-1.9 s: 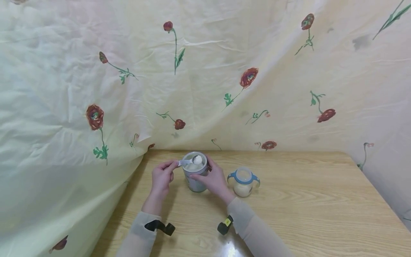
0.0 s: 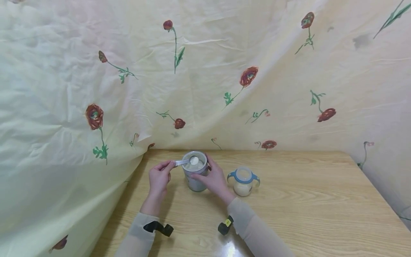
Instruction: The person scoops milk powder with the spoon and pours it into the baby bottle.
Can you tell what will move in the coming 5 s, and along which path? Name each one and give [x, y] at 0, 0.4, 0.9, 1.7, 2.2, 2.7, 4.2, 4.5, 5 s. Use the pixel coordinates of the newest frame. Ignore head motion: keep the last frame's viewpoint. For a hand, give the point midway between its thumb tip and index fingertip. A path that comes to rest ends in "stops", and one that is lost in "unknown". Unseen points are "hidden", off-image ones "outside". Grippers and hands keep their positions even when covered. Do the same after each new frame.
metal measuring spoon: [184, 163] [184, 162] [185, 161] [195, 159] [202, 159] [210, 162] [233, 171] stops
left hand: [181, 161] [181, 161] [182, 162] [191, 162] [197, 162] [205, 164] [231, 170] [232, 171] [234, 174]
right hand: [205, 164] [209, 162] [218, 157] [249, 163] [250, 174] stops

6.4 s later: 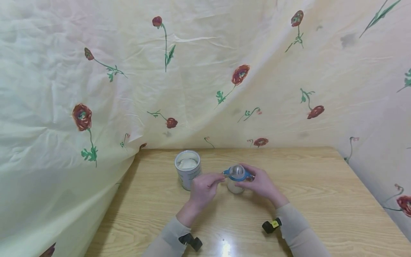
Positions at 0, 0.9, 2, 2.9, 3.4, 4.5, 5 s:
metal measuring spoon: [228, 175] [227, 173] [225, 170] [203, 160] [183, 160] [175, 164] [176, 164]
left hand: [230, 178] [229, 176] [225, 170] [201, 161] [181, 161] [172, 166] [176, 164]
right hand: [243, 174] [244, 174] [243, 173] [244, 159] [224, 156] [195, 164] [195, 164]

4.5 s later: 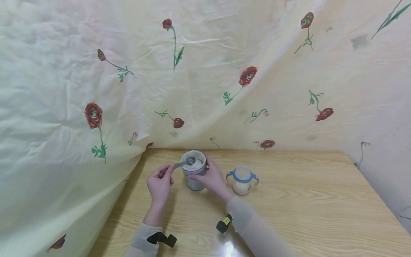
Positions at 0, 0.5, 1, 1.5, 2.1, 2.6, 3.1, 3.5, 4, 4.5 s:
left hand: [179, 165] [183, 163] [191, 161] [191, 163] [195, 163] [193, 159] [184, 159] [179, 162] stops

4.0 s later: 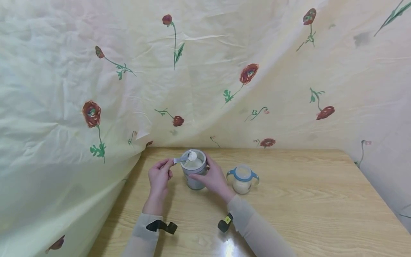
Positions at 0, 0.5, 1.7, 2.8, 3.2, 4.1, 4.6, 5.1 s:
metal measuring spoon: [182, 159] [181, 160] [179, 160] [181, 159] [182, 159] [181, 158] [183, 158] [189, 154]
right hand: [201, 163] [201, 163] [201, 163] [205, 162] [209, 161] [220, 157] [235, 154] [248, 160]

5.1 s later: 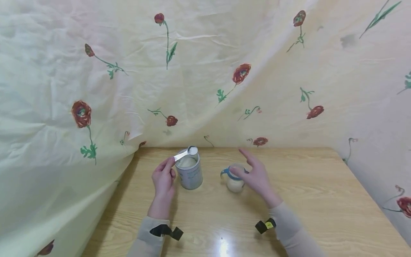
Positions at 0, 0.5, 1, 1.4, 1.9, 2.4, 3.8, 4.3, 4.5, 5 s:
metal measuring spoon: [183, 154] [193, 154] [204, 155] [218, 162] [225, 166] [224, 167] [226, 171] stops
left hand: [180, 158] [190, 157] [201, 158] [215, 163] [221, 166] [222, 166] [225, 171] [225, 171] stops
right hand: [242, 158] [244, 170] stops

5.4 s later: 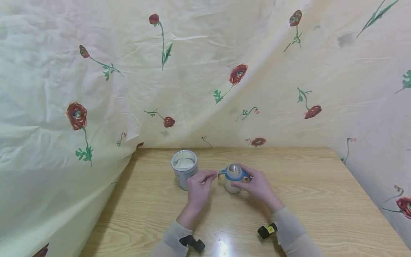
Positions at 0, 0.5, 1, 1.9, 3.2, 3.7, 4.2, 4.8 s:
metal measuring spoon: [223, 172] [223, 172] [223, 172] [223, 172] [224, 172] [223, 172] [219, 170] [207, 161]
left hand: [223, 174] [223, 174] [223, 175] [223, 176] [223, 174] [223, 174] [221, 172] [206, 165]

